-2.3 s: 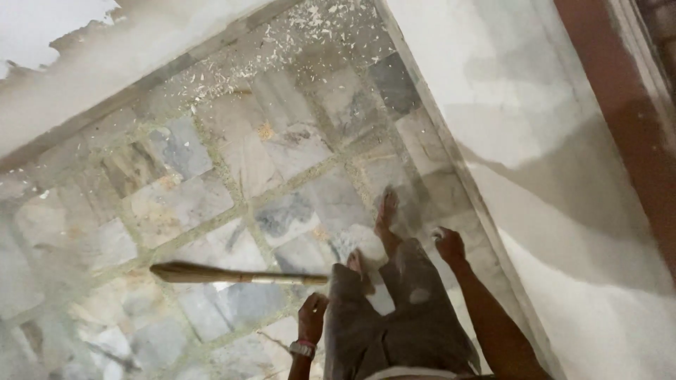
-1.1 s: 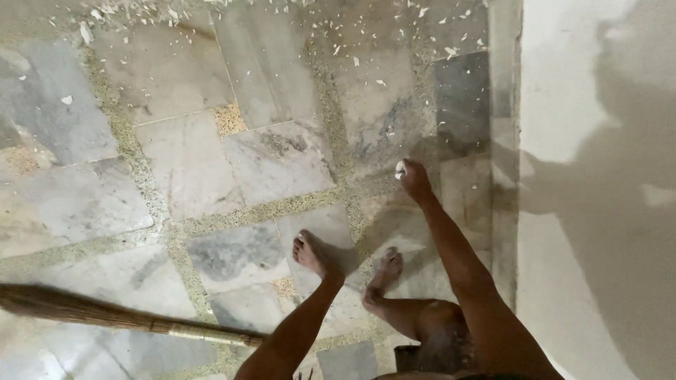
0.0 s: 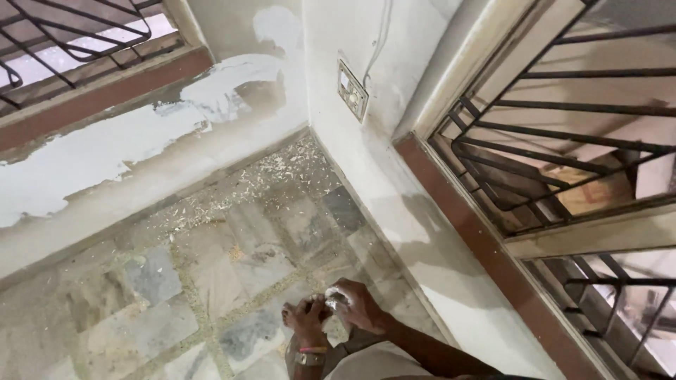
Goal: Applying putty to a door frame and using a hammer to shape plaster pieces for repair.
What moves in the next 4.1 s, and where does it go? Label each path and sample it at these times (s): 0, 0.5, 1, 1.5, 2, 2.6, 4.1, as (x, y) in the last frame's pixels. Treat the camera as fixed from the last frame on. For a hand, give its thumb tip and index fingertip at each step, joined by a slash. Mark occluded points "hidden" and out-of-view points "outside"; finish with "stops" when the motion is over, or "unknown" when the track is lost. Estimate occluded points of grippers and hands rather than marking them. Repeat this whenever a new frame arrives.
small plaster piece: (328, 302) (406, 255) (457, 222) (459, 220) (457, 220) stops
left hand: (321, 296)/(322, 297) (399, 243)/(399, 250) (456, 210)/(454, 212) (456, 209)/(453, 213) stops
right hand: (332, 301)/(328, 293) (407, 254)/(408, 245) (466, 222)/(466, 218) (464, 219)/(460, 216) (463, 220)/(459, 216) (462, 215)/(458, 213) (463, 212)/(457, 210)

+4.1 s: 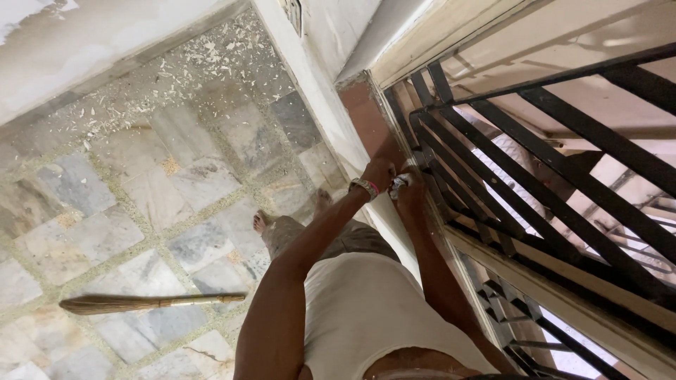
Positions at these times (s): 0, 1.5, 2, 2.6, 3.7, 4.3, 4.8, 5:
small plaster piece: (395, 183) (291, 231) (211, 370) outside outside outside hidden hidden
left hand: (391, 174)/(393, 176) (286, 237)/(286, 233) (207, 378)/(209, 374) outside outside outside outside outside
right hand: (401, 184)/(396, 179) (298, 228)/(294, 230) (215, 362)/(213, 365) outside outside outside outside outside

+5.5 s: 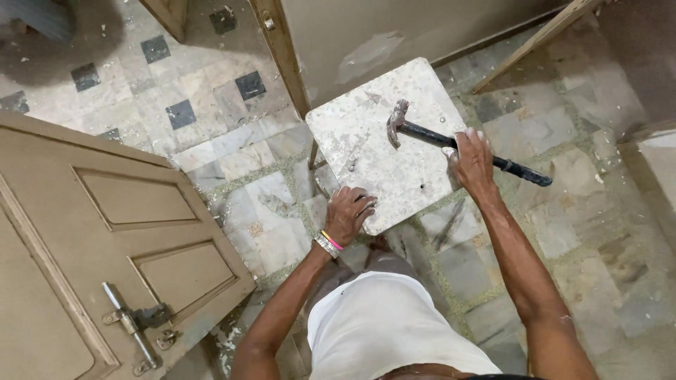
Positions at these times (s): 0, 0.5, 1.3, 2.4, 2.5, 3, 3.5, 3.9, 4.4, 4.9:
claw hammer with black handle: (467, 151) (475, 178) (481, 238) (470, 239) (466, 238) (435, 200) (429, 183) (436, 186) (476, 223) (469, 226)
left hand: (371, 209)/(371, 198) (414, 199)/(411, 194) (422, 192)/(423, 183) (423, 178)/(419, 179) (422, 182)/(420, 182) (425, 182)/(422, 182) (421, 182)/(414, 180) (421, 186)/(419, 182) (419, 189)/(417, 185) (426, 194)/(420, 188)
right hand: (449, 153)/(456, 138) (470, 171)/(472, 166) (483, 234)/(486, 223) (472, 245)/(476, 234) (466, 242)/(471, 233) (431, 196)/(448, 181) (431, 191)/(440, 181) (431, 191)/(442, 182) (470, 231)/(479, 219) (466, 238)/(476, 226)

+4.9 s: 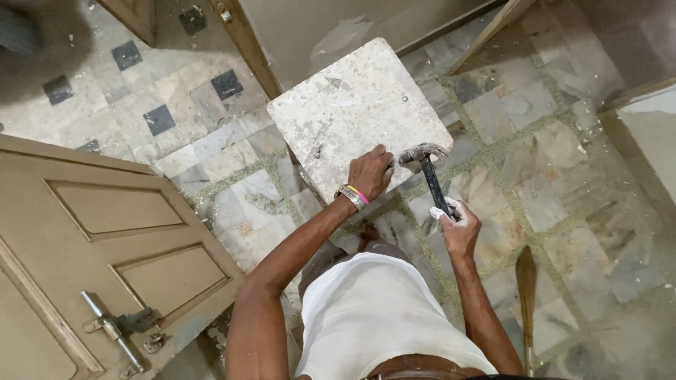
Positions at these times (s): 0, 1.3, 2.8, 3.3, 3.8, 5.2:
claw hammer with black handle: (439, 201) (458, 218) (457, 217) (458, 216) (436, 220) (389, 223)
left hand: (393, 172)/(385, 166) (387, 167)/(390, 133) (378, 168)/(382, 128) (377, 167)/(376, 125) (387, 165)/(401, 137) (384, 171)/(402, 145)
right hand: (434, 212)/(444, 199) (445, 209)/(448, 190) (444, 212)/(449, 191) (442, 211)/(450, 188) (433, 231)/(442, 211) (379, 224)/(403, 217)

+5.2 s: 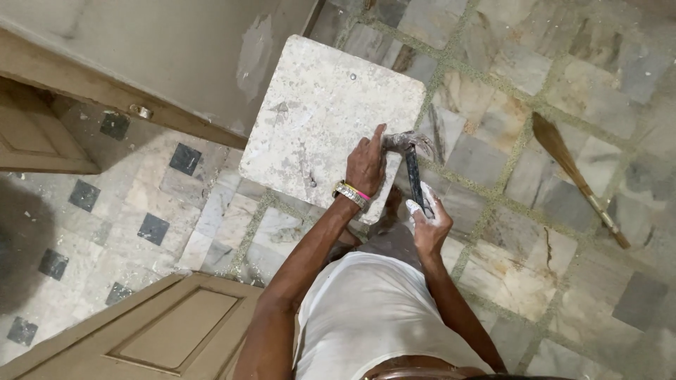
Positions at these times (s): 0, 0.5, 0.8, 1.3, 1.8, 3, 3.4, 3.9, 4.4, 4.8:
claw hammer with black handle: (418, 201) (418, 204) (420, 210) (420, 212) (421, 213) (417, 213) (435, 164) (413, 156) stops
small plaster piece: (382, 142) (381, 144) (382, 143) (382, 141) (380, 142) (380, 143) (352, 148) (347, 187) (356, 211) (357, 225)
left hand: (380, 155)/(381, 122) (378, 156)/(377, 125) (377, 153)/(375, 126) (376, 150)/(376, 125) (377, 151)/(374, 124) (374, 152)/(374, 124) (356, 152)/(351, 134) (349, 189)/(348, 176) (353, 214)/(351, 201) (349, 228)/(350, 218)
right hand: (409, 205)/(425, 185) (409, 207)/(426, 186) (413, 207)/(428, 188) (412, 206)/(428, 186) (412, 207)/(429, 186) (410, 207)/(425, 185) (423, 155)/(424, 139) (367, 197)/(362, 185) (369, 211)/(370, 207) (369, 225)/(369, 223)

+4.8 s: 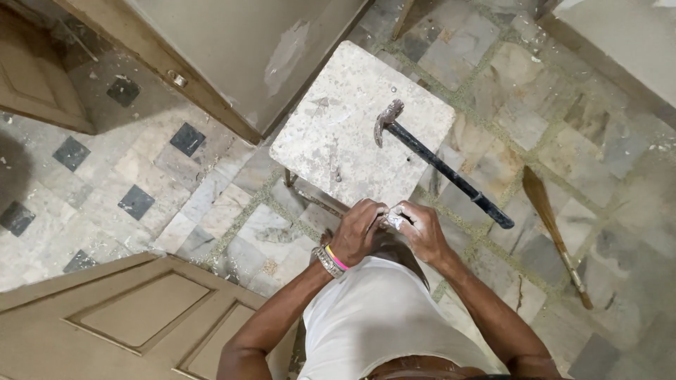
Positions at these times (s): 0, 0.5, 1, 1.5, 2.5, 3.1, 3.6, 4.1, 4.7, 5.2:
small plaster piece: (386, 216) (391, 225) (392, 245) (406, 259) (392, 245) (381, 234) (383, 232) (380, 229) (385, 223) (381, 223)
left hand: (380, 217)/(384, 207) (386, 223)/(384, 226) (393, 247)/(387, 252) (403, 262)/(400, 268) (392, 242)/(391, 251) (378, 237)/(380, 242) (381, 234)/(382, 243) (377, 222)/(373, 233) (375, 221)/(382, 224) (381, 225)/(381, 219)
right hand: (396, 220)/(395, 219) (397, 230)/(397, 229) (398, 254)/(396, 246) (413, 265)/(414, 263) (398, 260)/(401, 243) (401, 237)/(390, 219) (397, 243)/(392, 226) (391, 239)/(389, 228) (396, 223)/(395, 215) (395, 224)/(390, 219)

